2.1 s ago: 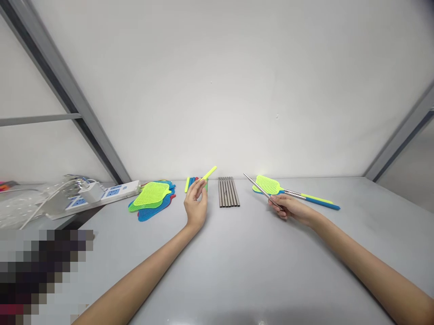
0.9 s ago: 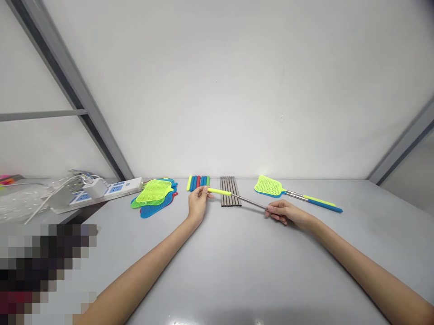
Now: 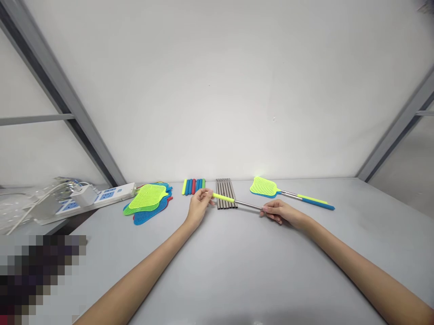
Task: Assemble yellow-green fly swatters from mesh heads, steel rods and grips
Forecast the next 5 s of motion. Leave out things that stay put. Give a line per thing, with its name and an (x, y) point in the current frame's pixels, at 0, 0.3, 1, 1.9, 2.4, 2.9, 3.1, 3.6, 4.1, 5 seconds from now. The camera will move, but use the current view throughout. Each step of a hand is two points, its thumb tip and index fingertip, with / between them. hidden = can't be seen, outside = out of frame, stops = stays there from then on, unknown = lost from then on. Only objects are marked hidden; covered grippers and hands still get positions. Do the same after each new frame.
yellow-green handle grip: (223, 198) (210, 190) (240, 205) (244, 215) (252, 228) (236, 230) (234, 233) (236, 237) (234, 240) (233, 241)
steel rod: (252, 207) (260, 192) (284, 199) (283, 203) (273, 198) (236, 193) (240, 194) (238, 202) (235, 208) (235, 211)
left hand: (212, 191)/(212, 193) (204, 188)/(204, 192) (235, 209)/(239, 206) (242, 218)/(247, 215) (253, 234)/(255, 239) (236, 223)/(244, 234) (244, 228)/(241, 239) (248, 230)/(236, 249) (246, 232)/(235, 253) (247, 235)/(233, 257)
right hand: (263, 208)/(263, 217) (269, 198)/(269, 206) (270, 193)/(261, 198) (265, 196)/(254, 204) (255, 198)/(241, 209) (231, 172)/(236, 184) (233, 171)/(242, 184) (230, 175)/(245, 193) (226, 182)/(242, 200) (229, 189)/(242, 208)

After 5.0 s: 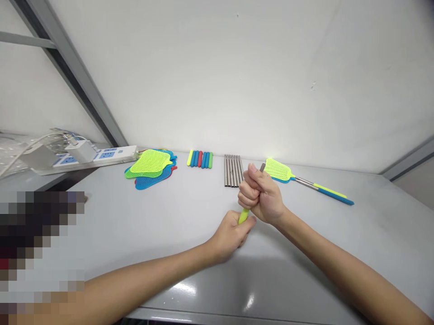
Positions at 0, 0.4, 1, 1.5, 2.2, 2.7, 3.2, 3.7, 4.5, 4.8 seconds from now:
yellow-green handle grip: (241, 221) (242, 215) (246, 208) (252, 206) (252, 205) (244, 200) (245, 223) (249, 197) (259, 184) (261, 186)
steel rod: (254, 190) (254, 183) (264, 185) (273, 185) (271, 189) (258, 193) (266, 200) (277, 176) (294, 166) (296, 166)
left hand: (258, 217)/(240, 237) (258, 210)/(241, 228) (250, 205)/(253, 219) (257, 203)/(242, 225) (256, 203)/(249, 226) (249, 200)/(236, 216) (254, 204)/(242, 228) (254, 199)/(244, 218) (245, 189)/(236, 209) (249, 194)/(238, 214)
right hand: (251, 163)/(261, 188) (252, 156)/(258, 182) (278, 138)/(281, 170) (301, 124)/(303, 166) (294, 133)/(298, 171) (279, 148)/(284, 181) (273, 146)/(286, 178) (292, 131)/(308, 162) (318, 121)/(337, 151) (315, 120)/(331, 147)

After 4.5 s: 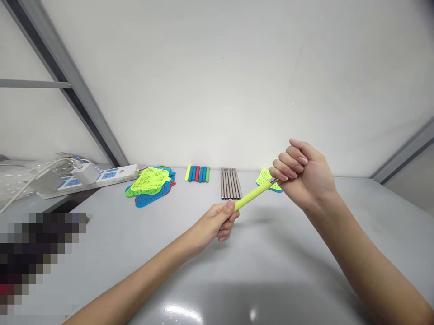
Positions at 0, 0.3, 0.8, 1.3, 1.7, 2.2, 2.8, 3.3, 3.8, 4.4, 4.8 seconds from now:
yellow-green handle grip: (250, 197) (251, 198) (245, 238) (238, 236) (235, 238) (236, 239) (233, 228) (233, 237) (229, 242) (236, 230) (240, 223)
steel rod: (277, 179) (279, 179) (255, 208) (245, 214) (243, 216) (247, 213) (245, 213) (248, 211) (249, 210) (250, 223) (252, 212)
left hand: (236, 202)/(230, 222) (239, 207)/(231, 226) (249, 222)/(253, 241) (241, 219)/(240, 242) (239, 219)/(238, 241) (243, 218)/(243, 238) (239, 212)/(234, 234) (242, 215)/(241, 234) (242, 220)/(236, 239) (248, 219)/(241, 242) (248, 222)/(238, 241)
right hand: (291, 141)/(310, 165) (289, 140)/(304, 162) (254, 159)/(263, 185) (240, 185)/(250, 195) (239, 195)/(250, 197) (243, 184)/(255, 194) (248, 183)/(258, 199) (246, 180)/(261, 193) (248, 175)/(263, 195) (250, 173)/(266, 200) (250, 173)/(263, 199)

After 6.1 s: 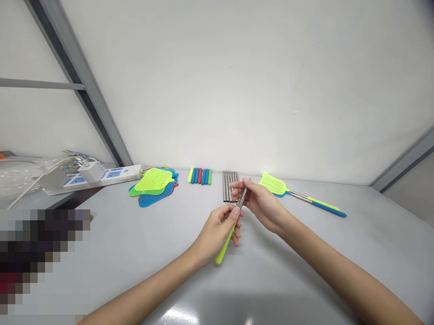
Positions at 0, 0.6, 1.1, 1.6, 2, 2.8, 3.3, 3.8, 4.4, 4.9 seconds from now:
yellow-green handle grip: (227, 242) (240, 246) (249, 227) (217, 216) (215, 223) (231, 229) (247, 223) (257, 229) (255, 231) (227, 205)
steel rod: (241, 200) (247, 201) (224, 196) (197, 204) (201, 211) (208, 218) (212, 213) (224, 218) (222, 217) (195, 198)
left hand: (243, 207)/(244, 217) (246, 213)/(250, 227) (240, 204)/(238, 200) (182, 178)/(178, 191) (192, 184)/(187, 197) (196, 197)/(192, 208) (201, 193)/(207, 209) (220, 202)/(234, 213) (218, 201)/(230, 212) (188, 187)/(192, 191)
right hand: (246, 177)/(234, 187) (248, 173)/(235, 190) (233, 186)/(221, 204) (218, 218)/(222, 229) (215, 220)/(222, 238) (225, 225)/(233, 233) (230, 216)/(233, 230) (232, 219)/(235, 236) (229, 216)/(228, 233) (235, 202)/(245, 219)

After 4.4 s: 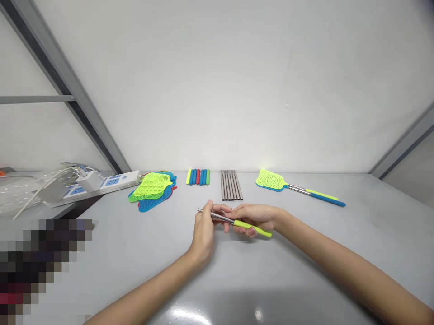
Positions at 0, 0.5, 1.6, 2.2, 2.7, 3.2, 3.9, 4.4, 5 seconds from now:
yellow-green handle grip: (252, 227) (223, 204) (225, 196) (233, 194) (239, 189) (240, 189) (238, 189) (249, 184) (253, 186)
steel rod: (219, 217) (191, 199) (192, 197) (204, 197) (216, 185) (216, 184) (215, 184) (227, 174) (232, 177)
yellow-green mesh swatter head: (152, 185) (152, 185) (152, 185) (152, 185) (152, 185) (159, 184) (153, 182) (195, 173) (192, 225)
left hand: (215, 201)/(227, 210) (184, 189)/(188, 193) (184, 188)/(190, 194) (198, 188)/(211, 194) (188, 186)/(185, 182) (184, 192)/(178, 185) (179, 189)/(170, 185) (199, 183)/(201, 175) (202, 185)/(195, 203)
right hand: (226, 215)/(226, 231) (231, 200)/(242, 216) (235, 187)/(249, 199) (237, 187)/(246, 203) (244, 185)/(248, 197) (243, 184)/(246, 196) (243, 185)/(244, 196) (252, 181)/(253, 193) (255, 183)/(257, 194)

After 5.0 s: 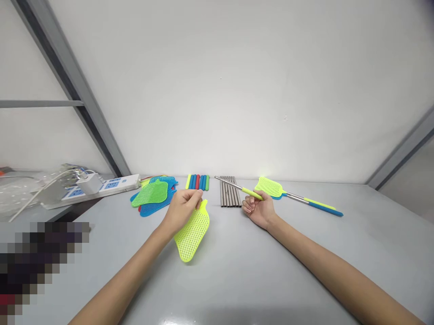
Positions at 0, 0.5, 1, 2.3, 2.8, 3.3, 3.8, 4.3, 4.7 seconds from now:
yellow-green handle grip: (252, 193) (250, 198) (250, 200) (250, 202) (250, 203) (246, 205) (249, 204) (250, 205) (253, 201)
steel rod: (231, 184) (227, 198) (225, 202) (227, 209) (226, 209) (223, 213) (222, 214) (223, 216) (228, 212)
yellow-green mesh swatter head: (192, 231) (192, 235) (194, 234) (188, 239) (188, 238) (180, 236) (179, 238) (180, 238) (186, 237)
left hand: (203, 191)/(195, 209) (205, 197)/(194, 211) (204, 196)/(194, 211) (211, 200)/(207, 215) (211, 199)/(209, 214) (211, 204)/(201, 217) (211, 204)/(201, 217) (211, 203)/(201, 216) (214, 203)/(206, 216)
right hand: (254, 191)/(256, 201) (252, 195)/(259, 207) (253, 196)/(259, 208) (253, 198)/(260, 208) (253, 198)/(260, 209) (250, 199)/(257, 209) (246, 198)/(248, 210) (239, 201)/(243, 215) (244, 197)/(250, 211)

